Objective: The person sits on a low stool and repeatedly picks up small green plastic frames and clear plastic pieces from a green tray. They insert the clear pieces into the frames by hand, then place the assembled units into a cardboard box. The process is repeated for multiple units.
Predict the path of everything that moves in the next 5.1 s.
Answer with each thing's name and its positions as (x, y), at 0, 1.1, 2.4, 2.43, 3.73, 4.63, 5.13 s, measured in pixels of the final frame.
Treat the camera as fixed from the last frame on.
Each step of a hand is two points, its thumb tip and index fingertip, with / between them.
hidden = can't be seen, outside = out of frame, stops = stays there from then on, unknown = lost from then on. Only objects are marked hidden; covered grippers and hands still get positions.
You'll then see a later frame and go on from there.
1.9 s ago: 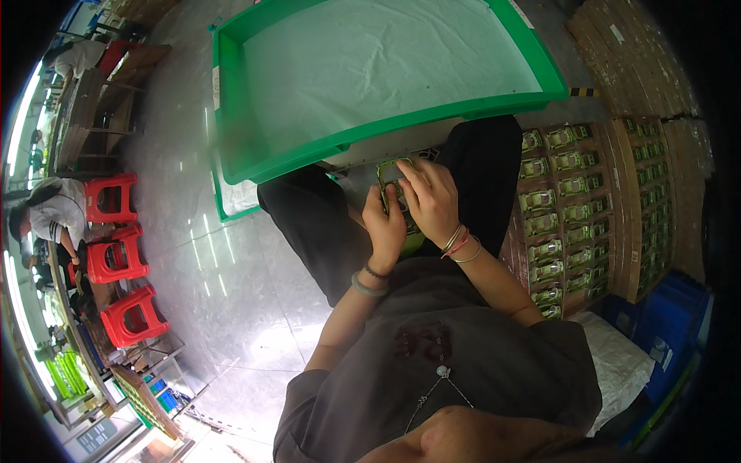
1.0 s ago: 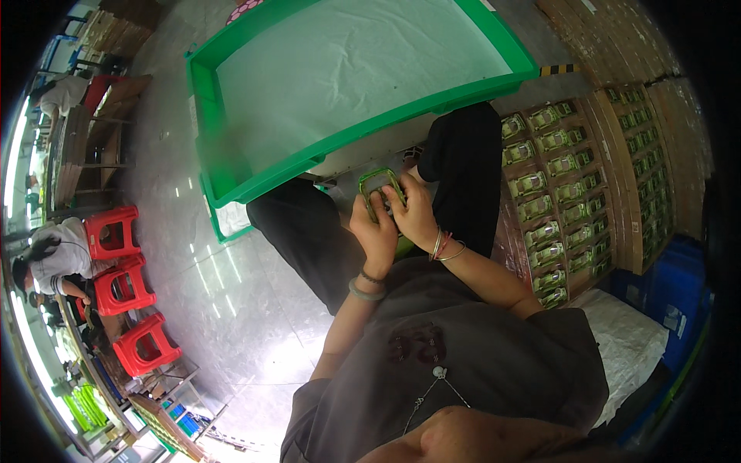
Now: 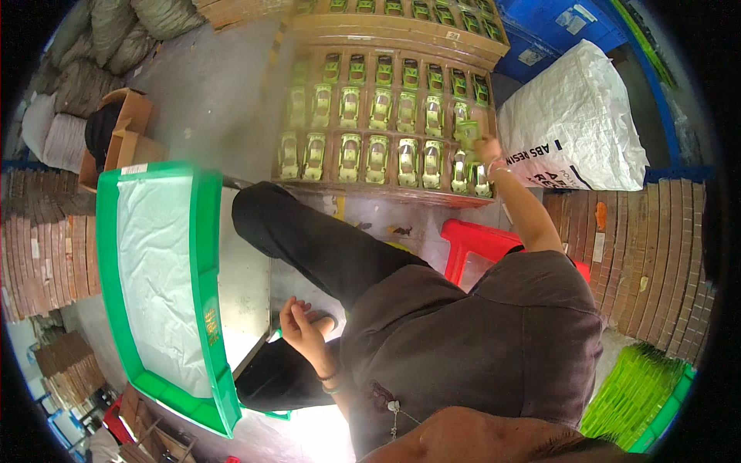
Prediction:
green toy car shell: (480, 88) (424, 108) (287, 367) (286, 365) (281, 359) (280, 352) (271, 346)
clear plastic window piece: hidden hidden (171, 370) (169, 371) (264, 367) hidden hidden
left hand: (294, 305)/(294, 297) (317, 305)/(297, 297) (276, 378)/(277, 356) (276, 378)/(278, 353) (272, 365)/(276, 340) (267, 357)/(270, 338) (273, 346)/(277, 341)
right hand: (469, 141)/(475, 139) (428, 109)/(430, 103) (170, 378)/(173, 378) (164, 372)/(167, 376) (263, 356)/(255, 364) (265, 348)/(253, 351) (269, 347)/(254, 347)

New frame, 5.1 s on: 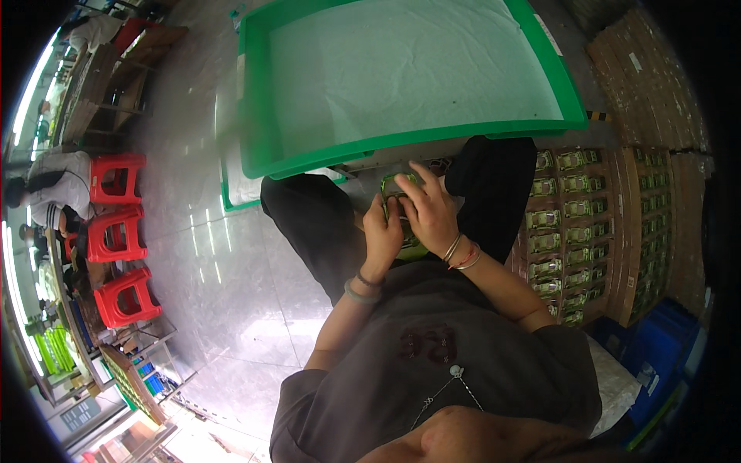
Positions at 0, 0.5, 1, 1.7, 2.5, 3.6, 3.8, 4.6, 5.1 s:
green toy car shell: (399, 199) (429, 191) (510, 204) (581, 307) hidden hidden hidden hidden hidden
empty green tray with liner: (399, 75) (399, 75) (399, 75) (399, 75) (403, 56) (243, 332) (256, 367) (243, 441) outside
left hand: (392, 198)/(394, 200) (423, 194)/(424, 189) (510, 205)/(508, 204) (501, 214)/(497, 212) (349, 126)/(357, 131) (298, 362)/(294, 354) (301, 383)/(297, 373) outside outside
right hand: (404, 199)/(403, 184) (428, 195)/(434, 192) (514, 211)/(514, 215) (571, 309)/(570, 309) (592, 222)/(595, 216) (313, 114)/(306, 104) (305, 126)/(295, 109) (249, 341)/(238, 340) (256, 458)/(215, 434)

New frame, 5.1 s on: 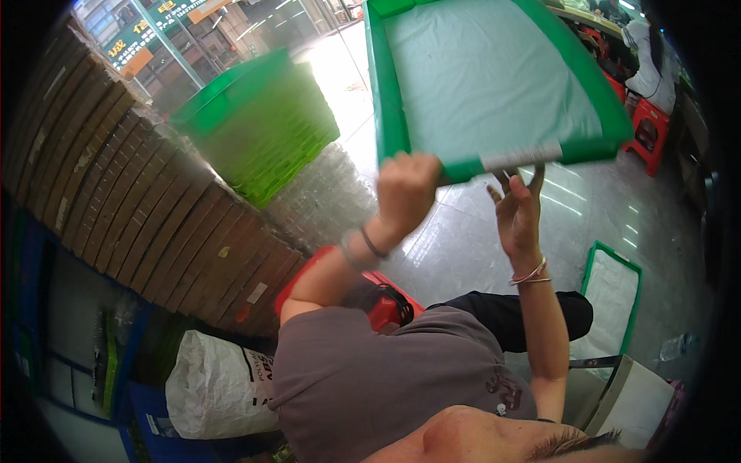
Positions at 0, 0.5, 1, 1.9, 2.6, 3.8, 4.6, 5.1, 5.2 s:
empty green tray with liner: (486, 75) (281, 18) (234, 73) (244, 59) hidden hidden hidden hidden hidden
green tray of clear plastic pieces: (608, 303) (608, 303) (608, 303) (608, 303) (612, 304) (639, 229) hidden outside outside
white cover sheet: (608, 303) (608, 303) (608, 303) (608, 303) (608, 303) (644, 228) hidden outside outside
left hand: (440, 181)/(426, 170) (237, 64)/(227, 52) (190, 97)/(182, 89) (441, 80)/(434, 68) (567, 305)/(564, 306) (599, 219)/(597, 219) (635, 404)/(632, 402) outside/(577, 461) outside
right hand: (509, 179)/(528, 151) (494, 213)/(507, 183) (508, 227)/(516, 210) (575, 348)/(576, 342) (545, 365)/(543, 365) (604, 296)/(604, 300) outside outside outside

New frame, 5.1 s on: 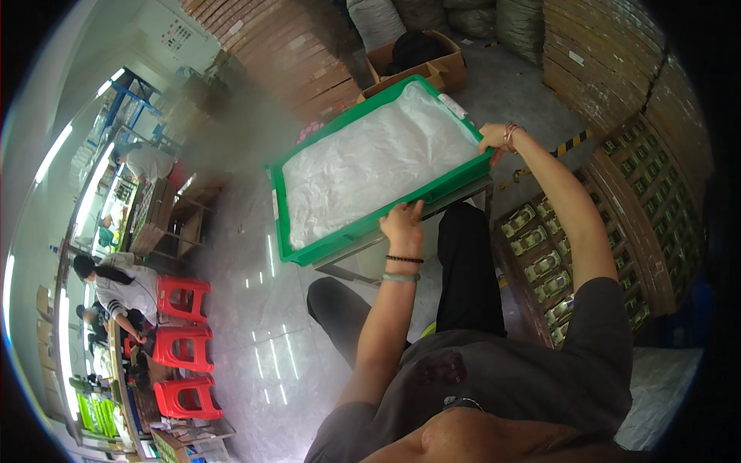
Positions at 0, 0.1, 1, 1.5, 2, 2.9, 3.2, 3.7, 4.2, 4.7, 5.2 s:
green toy car shell: hidden hidden hidden (633, 303) (633, 303) (633, 303) (633, 303) (634, 300) (620, 271) (431, 259) (408, 259)
white cover sheet: (376, 163) (377, 164) (398, 175) (479, 222) hidden hidden hidden hidden hidden hidden hidden
left hand: (400, 202)/(394, 201) (402, 209)/(394, 202) (382, 201)/(384, 198) (490, 282)/(498, 255) (527, 304)/(537, 301) (442, 271)/(448, 271) (418, 270)/(424, 269) (399, 290)/(401, 290) (463, 278)/(465, 268) (428, 255)/(442, 251) (400, 249)/(424, 252)
right hand: (479, 155)/(478, 153) (481, 155)/(477, 152) (433, 193)/(457, 142) (504, 288)/(524, 260) unknown

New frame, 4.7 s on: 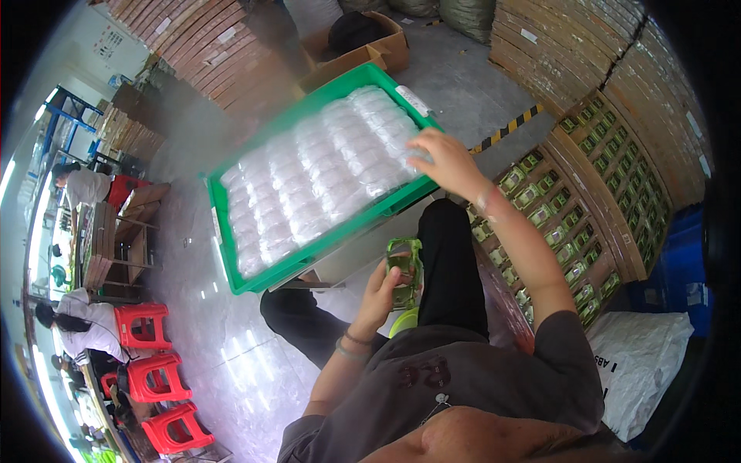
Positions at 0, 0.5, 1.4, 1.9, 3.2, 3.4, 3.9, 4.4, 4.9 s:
green toy car shell: (403, 273) (375, 273) (383, 257) (387, 259) (450, 234) (497, 251) (605, 268) (605, 268) hidden
green toy car shell: (590, 252) (590, 252) (590, 252) (590, 252) (590, 252) (590, 252) (590, 252) (592, 249) (478, 263)
left hand: (397, 266)/(409, 256) (363, 261)/(388, 259) (369, 245)/(399, 244) (372, 244)/(401, 247) (437, 234)/(438, 241) (477, 260)/(470, 236) (404, 264)/(408, 263) (402, 272)/(403, 269) (454, 271)/(452, 242)
right hand: (412, 171)/(413, 154) (417, 121)/(418, 122) (394, 238)/(390, 232) (398, 235)/(392, 225) (442, 241)/(449, 236) (480, 264)/(477, 264) (597, 284)/(596, 288) (580, 255)/(592, 261) (480, 253)/(480, 244)

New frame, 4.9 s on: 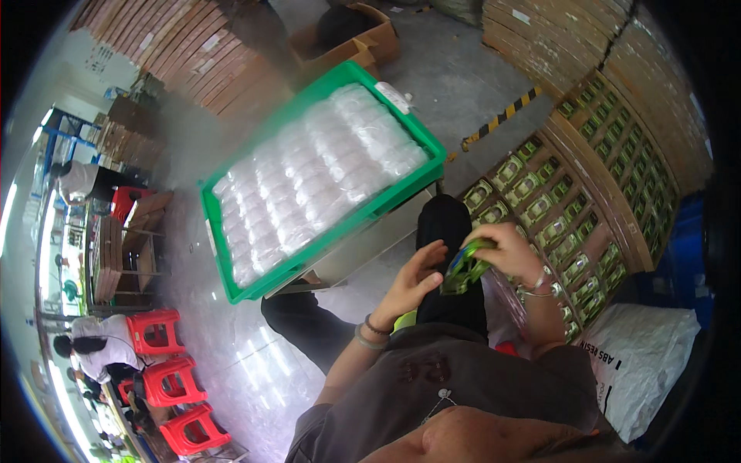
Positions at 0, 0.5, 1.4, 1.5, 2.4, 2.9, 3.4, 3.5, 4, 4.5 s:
green toy car shell: (465, 267) (346, 286) (327, 281) (326, 278) (321, 286) (329, 283) (320, 282) (320, 282) (332, 275) (358, 260)
clear plastic window piece: hidden hidden (358, 248) (354, 250) (355, 267) hidden hidden hidden hidden hidden
left hand: (442, 275)/(441, 244) (363, 265)/(385, 252) (342, 256)/(372, 253) (336, 255)/(372, 251) (334, 262)/(365, 253) (337, 261)/(364, 254) (358, 254)/(359, 258) (350, 256)/(350, 257) (354, 256)/(355, 256) (369, 251)/(374, 247)
right hand: (470, 255)/(470, 245) (371, 144)/(373, 134) (361, 234)/(354, 224) (360, 240)/(353, 234) (353, 255)/(348, 249) (358, 250)/(350, 243) (357, 254)/(347, 247) (358, 248)/(355, 238) (363, 251)/(365, 246) (379, 248)/(386, 247)

